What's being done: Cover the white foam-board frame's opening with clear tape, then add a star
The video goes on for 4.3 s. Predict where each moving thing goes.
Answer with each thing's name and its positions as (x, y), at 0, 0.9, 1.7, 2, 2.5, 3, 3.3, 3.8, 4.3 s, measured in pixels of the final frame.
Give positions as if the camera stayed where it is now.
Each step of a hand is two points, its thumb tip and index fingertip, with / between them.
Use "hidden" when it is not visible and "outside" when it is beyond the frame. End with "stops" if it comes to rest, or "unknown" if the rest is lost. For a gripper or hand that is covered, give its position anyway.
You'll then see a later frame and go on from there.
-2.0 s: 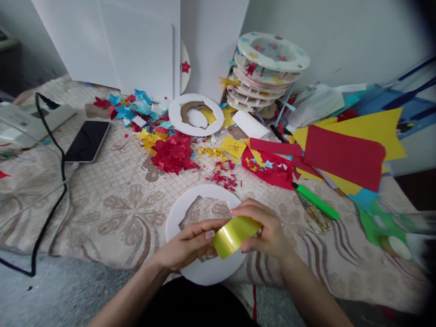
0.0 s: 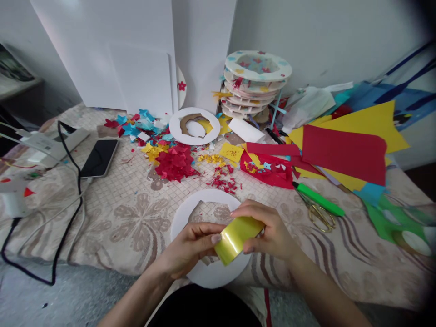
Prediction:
yellowish roll of clear tape: (238, 239) (239, 238) (241, 235) (241, 230) (238, 233) (237, 231) (241, 231) (250, 254) (253, 268)
left hand: (223, 238)/(230, 232) (222, 236)/(228, 231) (217, 227)/(227, 218) (214, 227)/(215, 230) (216, 227)/(221, 229) (217, 226)/(220, 230) (220, 221)/(223, 222) (234, 254)/(244, 245) (234, 261)/(244, 255)
right hand: (241, 257)/(231, 218) (239, 259)/(232, 218) (242, 252)/(237, 214) (232, 248)/(237, 211) (224, 257)/(228, 220) (224, 255)/(228, 220) (230, 253)/(232, 220) (257, 273)/(244, 228) (264, 295)/(245, 241)

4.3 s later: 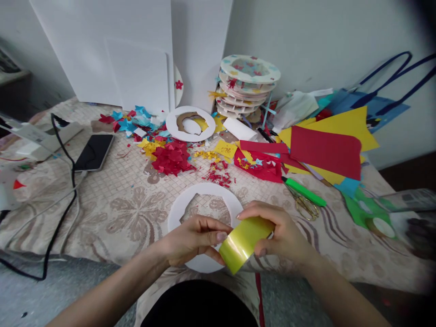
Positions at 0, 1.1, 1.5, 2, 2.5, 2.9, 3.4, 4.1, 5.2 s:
yellowish roll of clear tape: (245, 243) (244, 240) (241, 236) (238, 233) (235, 225) (238, 223) (240, 234) (238, 238) (240, 242)
left hand: (229, 238)/(237, 235) (228, 238)/(233, 234) (225, 235)/(232, 231) (220, 232)/(226, 228) (216, 221)/(222, 217) (208, 219)/(223, 216) (215, 222)/(218, 229) (211, 220)/(222, 223) (218, 219)/(217, 226)
right hand: (254, 260)/(239, 221) (249, 259)/(238, 221) (245, 251)/(235, 217) (241, 245)/(232, 213) (234, 235)/(229, 208) (235, 221)/(232, 204) (236, 214)/(231, 209) (233, 211)/(230, 211) (230, 209)/(229, 215)

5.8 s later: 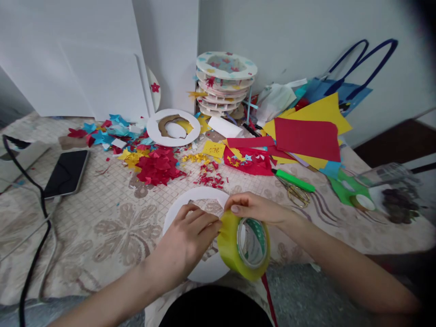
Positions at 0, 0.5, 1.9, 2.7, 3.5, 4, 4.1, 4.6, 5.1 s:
yellowish roll of clear tape: (244, 244) (245, 243) (241, 227) (273, 225) (275, 223) (271, 216) (270, 212) (257, 199) (241, 192)
white foam-board ring frame: (202, 234) (202, 234) (202, 234) (202, 234) (209, 247) stops
left hand: (217, 233)/(224, 230) (218, 229)/(216, 236) (223, 219)/(215, 235) (177, 211)/(166, 229) (192, 210)/(190, 219) (195, 216)/(204, 211) (192, 215)/(201, 211) (188, 200)/(185, 209) (186, 199)/(180, 211)
right hand: (229, 210)/(228, 217) (228, 215)/(226, 217) (228, 251)/(230, 217) (291, 230)/(276, 211) (285, 226)/(273, 209) (277, 230)/(267, 207) (274, 224)/(267, 205) (254, 206)/(254, 196) (238, 199)/(239, 188)

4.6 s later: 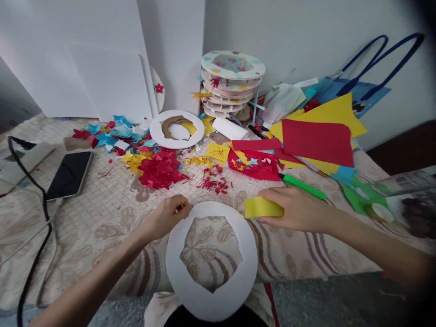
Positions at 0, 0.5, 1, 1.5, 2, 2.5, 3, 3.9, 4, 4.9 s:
yellowish roll of clear tape: (264, 208) (247, 200) (246, 201) (275, 214) (260, 209) (261, 209) (255, 207) (250, 209) stops
white foam-board ring frame: (212, 258) (212, 258) (212, 258) (222, 267) stops
left hand: (190, 207)/(187, 216) (189, 205)/(182, 217) (186, 208)/(183, 217) (209, 205)/(211, 212) (196, 213)/(192, 224) (200, 212)/(196, 222) (199, 210)/(194, 221) (197, 212)/(193, 221) (197, 213)/(193, 222) (238, 244)/(237, 217)
right hand: (261, 216)/(261, 204) (243, 207)/(245, 195) (240, 209)/(245, 197) (269, 222)/(277, 212) (255, 217)/(258, 207) (256, 215)/(259, 205) (251, 214)/(254, 203) (248, 214)/(249, 204) stops

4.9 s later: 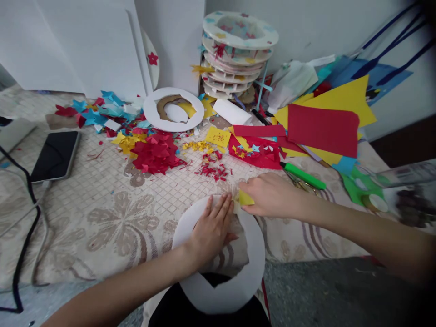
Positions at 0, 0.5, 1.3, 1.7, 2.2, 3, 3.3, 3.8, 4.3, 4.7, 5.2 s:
yellowish roll of clear tape: (248, 198) (253, 197) (262, 195) (264, 194) (277, 194) (282, 192) (282, 192) (284, 191) (284, 192) (284, 192) (281, 183)
gold-handled scissors: (303, 185) (303, 185) (303, 185) (303, 185) (302, 186) (301, 188) (328, 216) (276, 243) (264, 225) (262, 222) (263, 221)
left hand: (235, 230)/(235, 204) (212, 233)/(209, 205) (228, 227)/(232, 205) (227, 229)/(233, 208) (225, 230)/(232, 210) (269, 204)/(270, 189) (273, 206)/(265, 196) (276, 205)/(267, 193) (276, 204)/(267, 194) (275, 206)/(267, 195) (276, 185)/(262, 183)
right hand: (245, 202)/(247, 193) (249, 202)/(253, 192) (260, 209)/(252, 177) (282, 200)/(271, 184) (294, 195)/(278, 180) (308, 196)/(305, 192) (328, 230)/(330, 230) (274, 254)/(282, 249) (258, 233)/(268, 229) (256, 228)/(264, 225) (268, 233)/(272, 229)

